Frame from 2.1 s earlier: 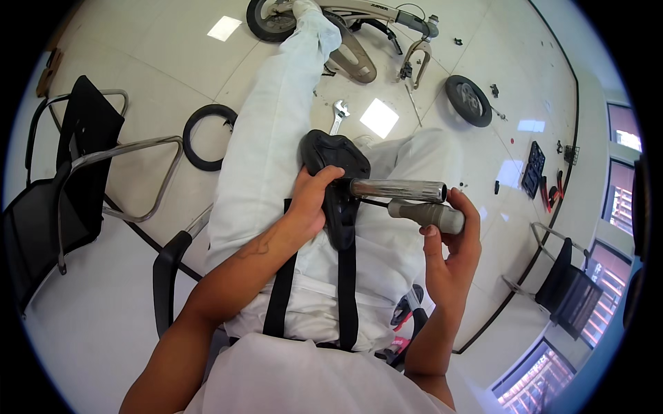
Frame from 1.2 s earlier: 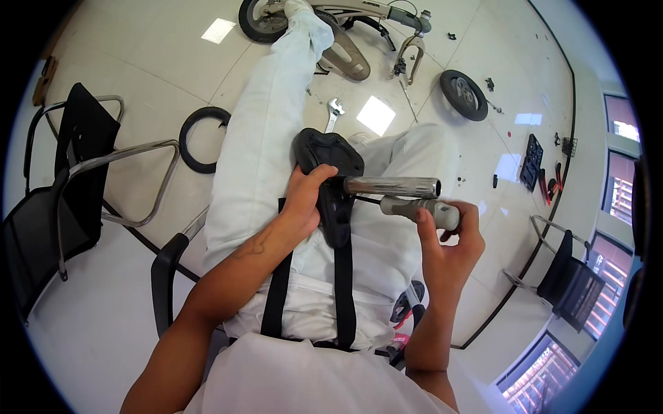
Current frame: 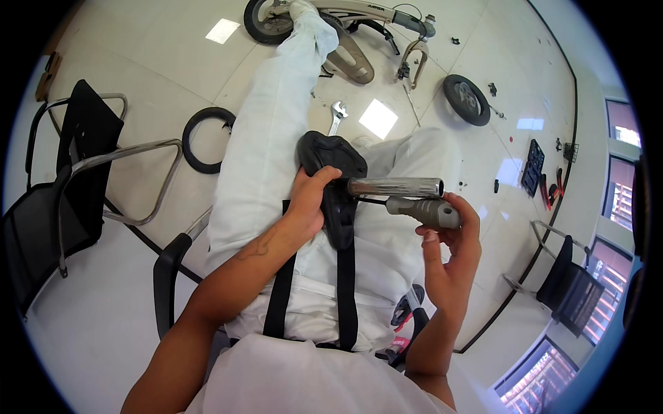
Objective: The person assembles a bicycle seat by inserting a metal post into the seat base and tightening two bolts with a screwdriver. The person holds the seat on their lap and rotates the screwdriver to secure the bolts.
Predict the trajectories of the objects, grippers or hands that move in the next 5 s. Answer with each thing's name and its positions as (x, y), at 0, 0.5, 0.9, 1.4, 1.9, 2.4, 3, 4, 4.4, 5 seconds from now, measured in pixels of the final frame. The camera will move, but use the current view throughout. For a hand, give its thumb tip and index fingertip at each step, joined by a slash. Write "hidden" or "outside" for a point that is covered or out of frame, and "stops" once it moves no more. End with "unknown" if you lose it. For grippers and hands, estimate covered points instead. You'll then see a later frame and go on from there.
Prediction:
right hand: (428, 228)/(449, 199) (426, 224)/(448, 213) (435, 231)/(450, 216) (441, 231)/(448, 207) (431, 223)/(450, 213) (429, 226)/(452, 212) (437, 233)/(449, 208) (429, 219)/(448, 232) (423, 236)/(437, 210) (416, 235)/(434, 202)

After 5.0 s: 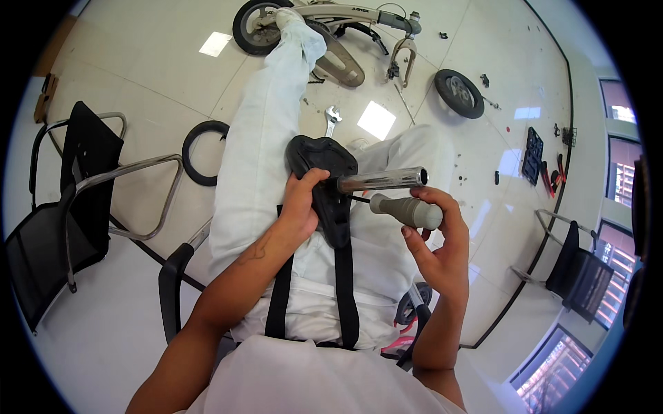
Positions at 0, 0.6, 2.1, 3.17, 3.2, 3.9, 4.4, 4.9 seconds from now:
right hand: (408, 230)/(423, 196) (399, 218)/(429, 199) (408, 216)/(433, 207) (410, 217)/(432, 196) (410, 216)/(432, 197) (403, 216)/(431, 202) (410, 219)/(429, 195) (405, 230)/(427, 201)

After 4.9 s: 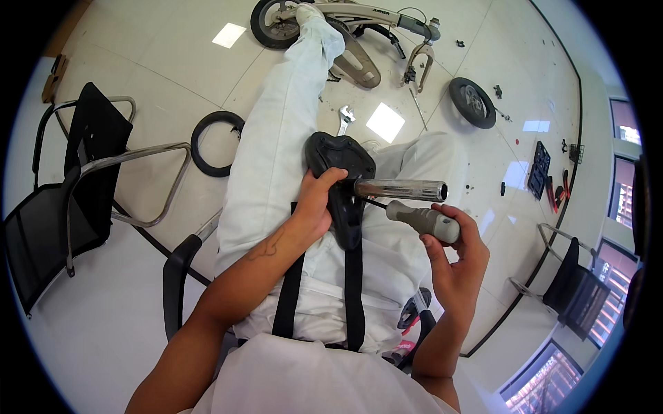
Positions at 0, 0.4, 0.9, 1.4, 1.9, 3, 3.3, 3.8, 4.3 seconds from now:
black bicycle seat with metal post: (348, 183) (348, 184) (347, 183) (349, 184) (350, 184) (351, 176) (345, 171) (340, 169) (330, 156)
gray-handled screwdriver: (412, 217) (418, 212) (413, 207) (419, 212) (421, 211) (431, 225) (415, 216) (410, 214) (398, 224)
left hand: (345, 173)/(344, 162) (345, 173)/(343, 161) (345, 173)/(345, 161) (341, 173)/(345, 163) (343, 171)/(348, 164) (341, 172)/(346, 158) (336, 167)/(340, 153) (332, 168)/(333, 151) (322, 160)/(316, 137)
right hand: (421, 236)/(444, 210) (428, 226)/(451, 199) (422, 220)/(448, 201) (428, 212)/(450, 216) (433, 219)/(458, 198) (448, 224)/(459, 222) (437, 235)/(451, 207) (414, 231)/(442, 212) (396, 251)/(420, 223)

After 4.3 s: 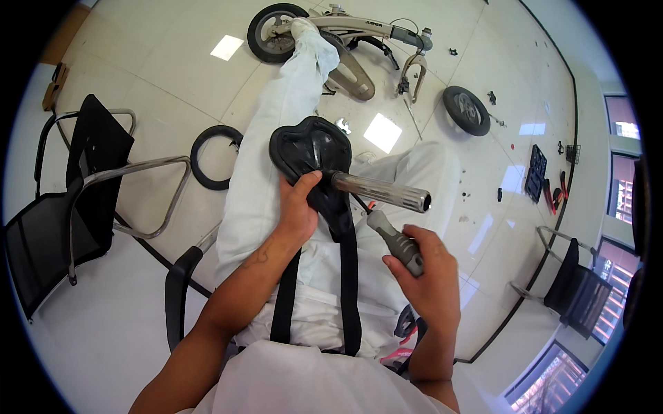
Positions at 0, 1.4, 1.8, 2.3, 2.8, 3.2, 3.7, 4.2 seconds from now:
black bicycle seat with metal post: (323, 170) (311, 161) (315, 162) (313, 160) (313, 163) (311, 161) (310, 159) (261, 175)
gray-handled screwdriver: (390, 234) (388, 231) (391, 242) (385, 234) (393, 238) (392, 243) (375, 248) (355, 254)
left hand: (316, 174)/(310, 152) (313, 187)/(299, 146) (313, 191)/(303, 149) (318, 195)/(302, 150) (317, 192)/(302, 148) (315, 194)/(300, 148) (317, 190)/(303, 150) (266, 241)/(237, 167)
right hand: (389, 259)/(410, 233) (387, 242)/(420, 204) (386, 249)/(422, 202) (385, 243)/(419, 210) (391, 246)/(427, 198) (384, 246)/(411, 210) (400, 243)/(414, 222) (352, 288)/(369, 256)

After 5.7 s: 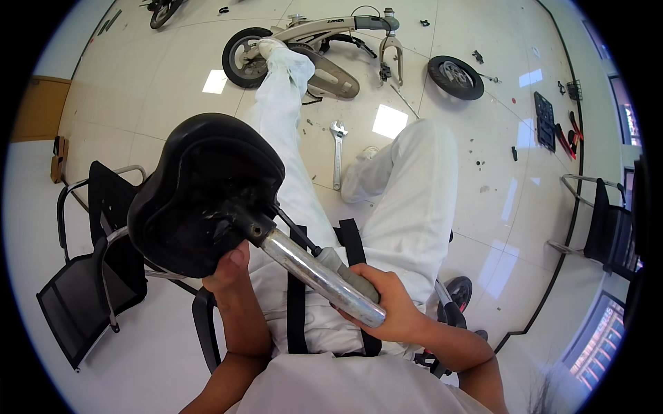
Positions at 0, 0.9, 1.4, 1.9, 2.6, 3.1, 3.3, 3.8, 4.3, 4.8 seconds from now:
black bicycle seat with metal post: (226, 210) (196, 223) (193, 216) (189, 238) (198, 243) (202, 246) (197, 247) (203, 237) (217, 235) (212, 226)
gray-handled screwdriver: (337, 267) (319, 288) (313, 290) (319, 283) (326, 278) (333, 288) (334, 293) (340, 273) (333, 275) (337, 277)
left hand: (225, 258)/(208, 201) (192, 255)/(176, 183) (181, 257)/(168, 170) (193, 273)/(163, 194) (207, 284)/(169, 211) (221, 305)/(200, 242) (217, 304)/(196, 247) (216, 290)/(195, 234) (228, 276)/(193, 223) (225, 279)/(209, 238)
right hand: (338, 314)/(341, 283) (327, 330)/(330, 306) (326, 325)/(327, 307) (333, 313)/(344, 288) (345, 298)/(350, 281) (358, 286)/(333, 287) (351, 275)/(318, 303) (355, 300)/(364, 264) (351, 299)/(349, 271) (362, 262)/(326, 292)

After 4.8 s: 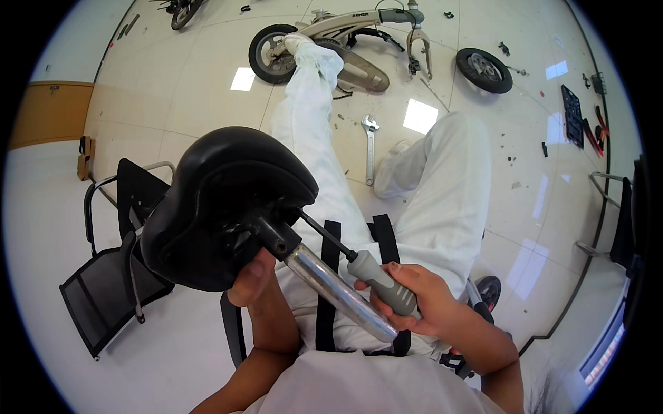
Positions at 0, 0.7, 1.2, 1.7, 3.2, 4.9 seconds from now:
black bicycle seat with metal post: (243, 219) (261, 206) (261, 195) (269, 179) (460, 168) (392, 221)
gray-handled screwdriver: (370, 273) (371, 258) (369, 266) (396, 241) (490, 169) (439, 196)
left hand: (256, 273)/(241, 232) (262, 261)/(240, 207) (263, 253)/(237, 193) (252, 207)/(255, 158) (159, 188)/(157, 193) (333, 111)/(322, 98)
right hand: (396, 258)/(358, 288) (385, 279)/(384, 249) (390, 256)/(361, 274) (424, 240)/(382, 253) (464, 211)/(469, 189) (409, 241)/(419, 203)

